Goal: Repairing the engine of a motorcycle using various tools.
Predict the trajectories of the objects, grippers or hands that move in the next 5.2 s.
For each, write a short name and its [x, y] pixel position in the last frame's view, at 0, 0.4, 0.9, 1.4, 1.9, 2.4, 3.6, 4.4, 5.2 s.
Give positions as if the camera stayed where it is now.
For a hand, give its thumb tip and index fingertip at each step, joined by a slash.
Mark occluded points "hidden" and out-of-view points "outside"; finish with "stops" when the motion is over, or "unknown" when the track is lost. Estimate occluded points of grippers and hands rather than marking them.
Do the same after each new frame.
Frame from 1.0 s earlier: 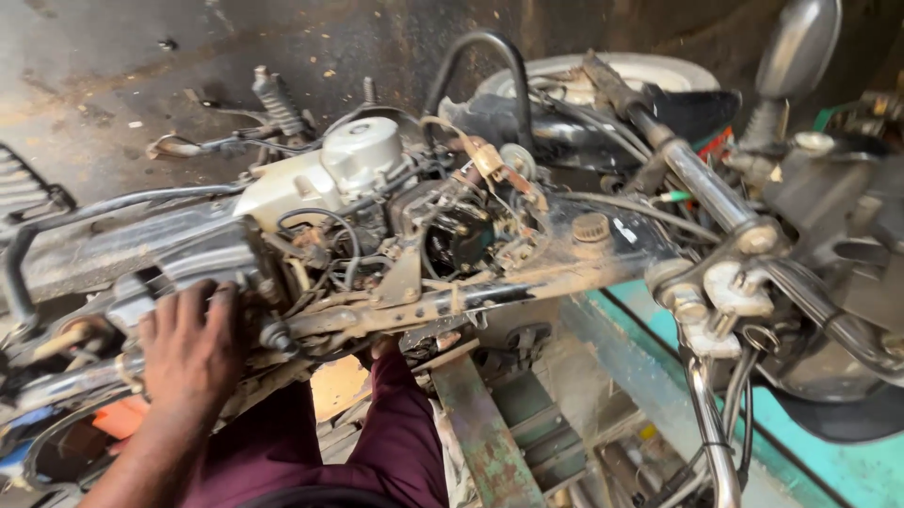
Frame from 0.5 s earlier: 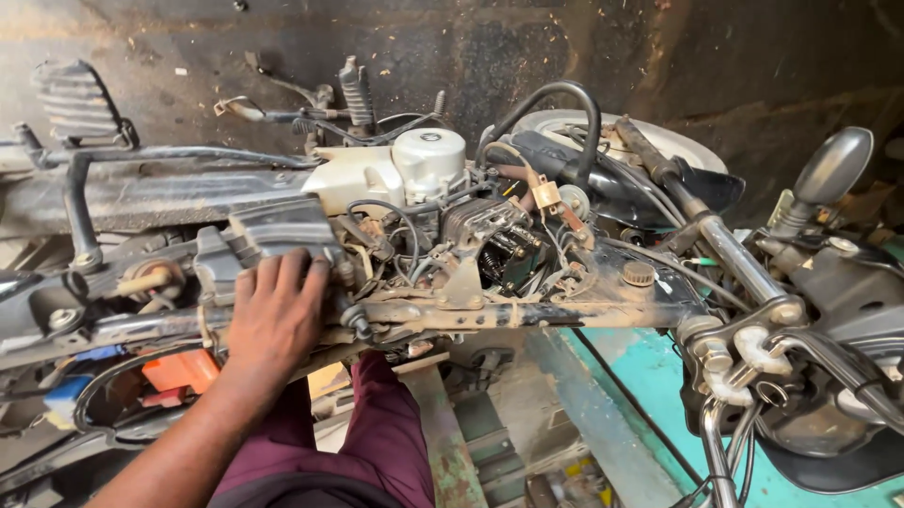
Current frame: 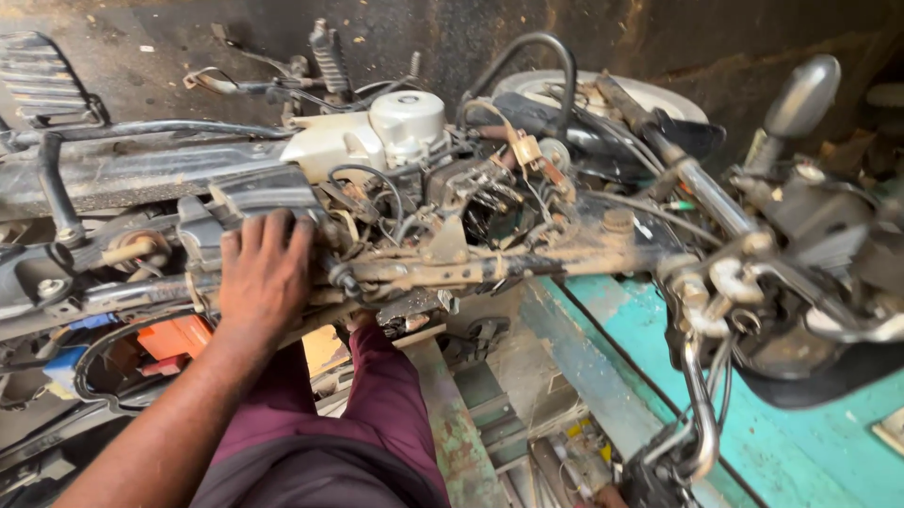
stripped-down motorcycle: [438, 247] [443, 260] [448, 253] [429, 270] [413, 273] [414, 276] [382, 469] outside outside
T-handle socket wrench: hidden hidden hidden hidden hidden hidden [334, 260] [334, 260] [325, 229]
red and grey rag: hidden outside outside outside [591, 505] [581, 496] [597, 493] [346, 451] [315, 343]
left hand: [300, 254]/[302, 222] [290, 251]/[292, 210] [295, 246]/[293, 204] [289, 256]/[290, 218] [291, 260]/[292, 230] [276, 255]/[277, 224] [326, 439]/[312, 429] [351, 411]/[344, 410] [320, 331]/[314, 338]

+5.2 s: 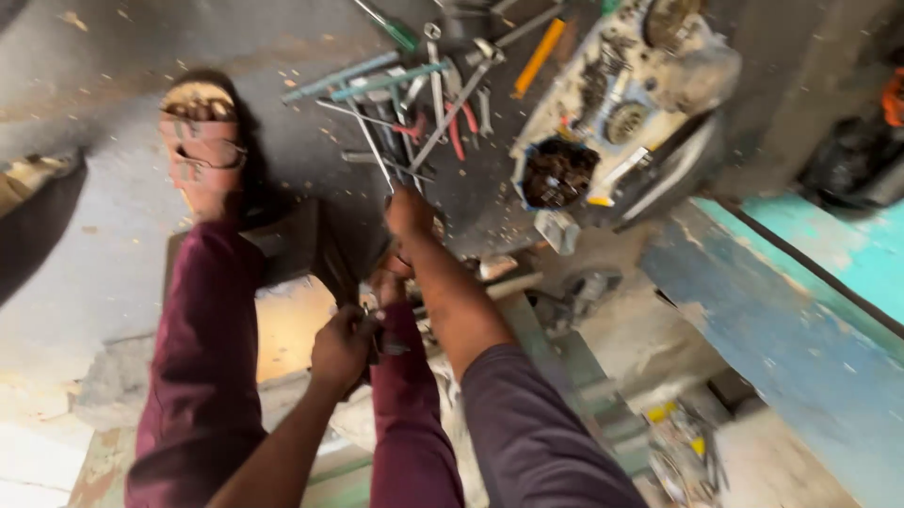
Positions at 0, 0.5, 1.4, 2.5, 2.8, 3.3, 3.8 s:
T-handle socket wrench: [367, 134] [333, 141] [414, 324] [427, 417] outside outside outside
red and grey rag: [373, 339] [366, 345] [359, 369] outside outside outside outside
left hand: [381, 318]/[370, 329] [375, 334]/[368, 344] [365, 300]/[374, 322] outside outside outside outside
right hand: [389, 197]/[395, 179] [363, 194]/[364, 184] [456, 345]/[458, 348] [527, 485]/[490, 466] outside outside outside

